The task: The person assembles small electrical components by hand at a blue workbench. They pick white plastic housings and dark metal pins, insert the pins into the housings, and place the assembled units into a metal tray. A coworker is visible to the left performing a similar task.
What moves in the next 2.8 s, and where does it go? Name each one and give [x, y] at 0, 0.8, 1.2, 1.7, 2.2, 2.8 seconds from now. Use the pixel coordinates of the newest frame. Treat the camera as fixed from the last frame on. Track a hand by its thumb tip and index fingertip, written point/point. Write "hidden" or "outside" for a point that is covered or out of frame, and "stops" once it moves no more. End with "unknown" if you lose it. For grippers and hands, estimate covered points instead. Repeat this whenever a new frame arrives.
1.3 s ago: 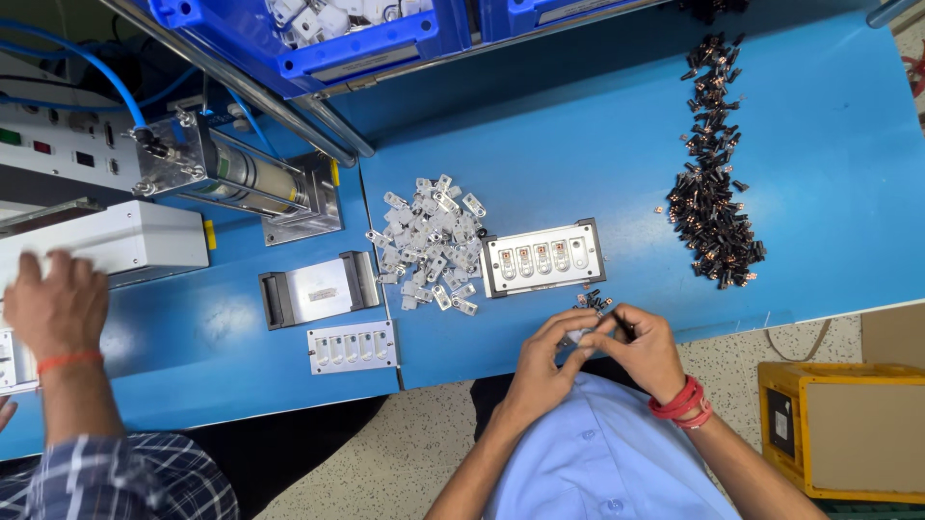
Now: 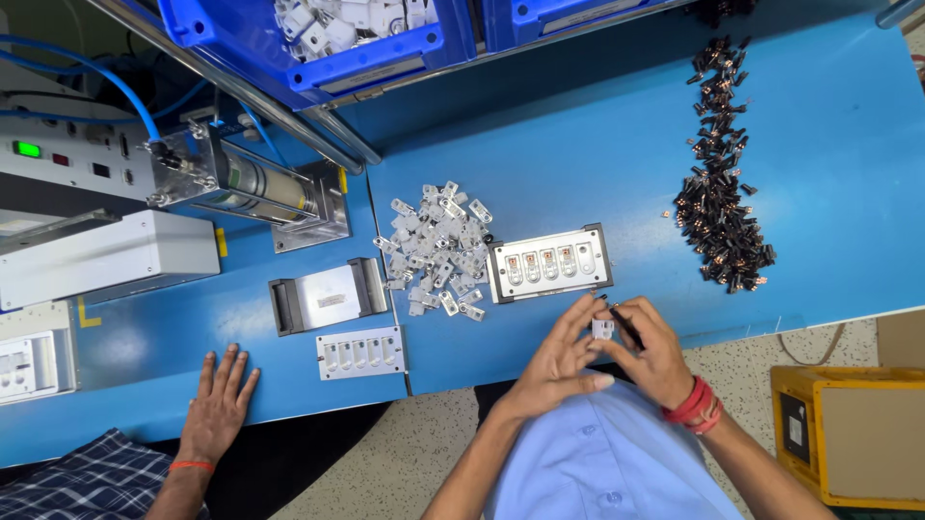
metal tray with assembled units: [548, 264] [485, 280] [313, 296] stops
empty metal tray: [360, 352] [360, 352] [360, 352] [357, 354] [557, 262] [561, 263]
black pen-like tool: [626, 326] [681, 277] [657, 295] [648, 299] [665, 302] [683, 323]
left hand: [597, 365]/[583, 294] [476, 285]/[469, 265] [309, 291]/[318, 282] [391, 363]/[384, 316] [583, 297]/[580, 217] [557, 304]/[559, 246]
right hand: [596, 339]/[602, 308] [648, 282]/[657, 256] [636, 294]/[637, 283] [627, 300]/[625, 283] [643, 299]/[640, 286] [663, 319]/[668, 307]

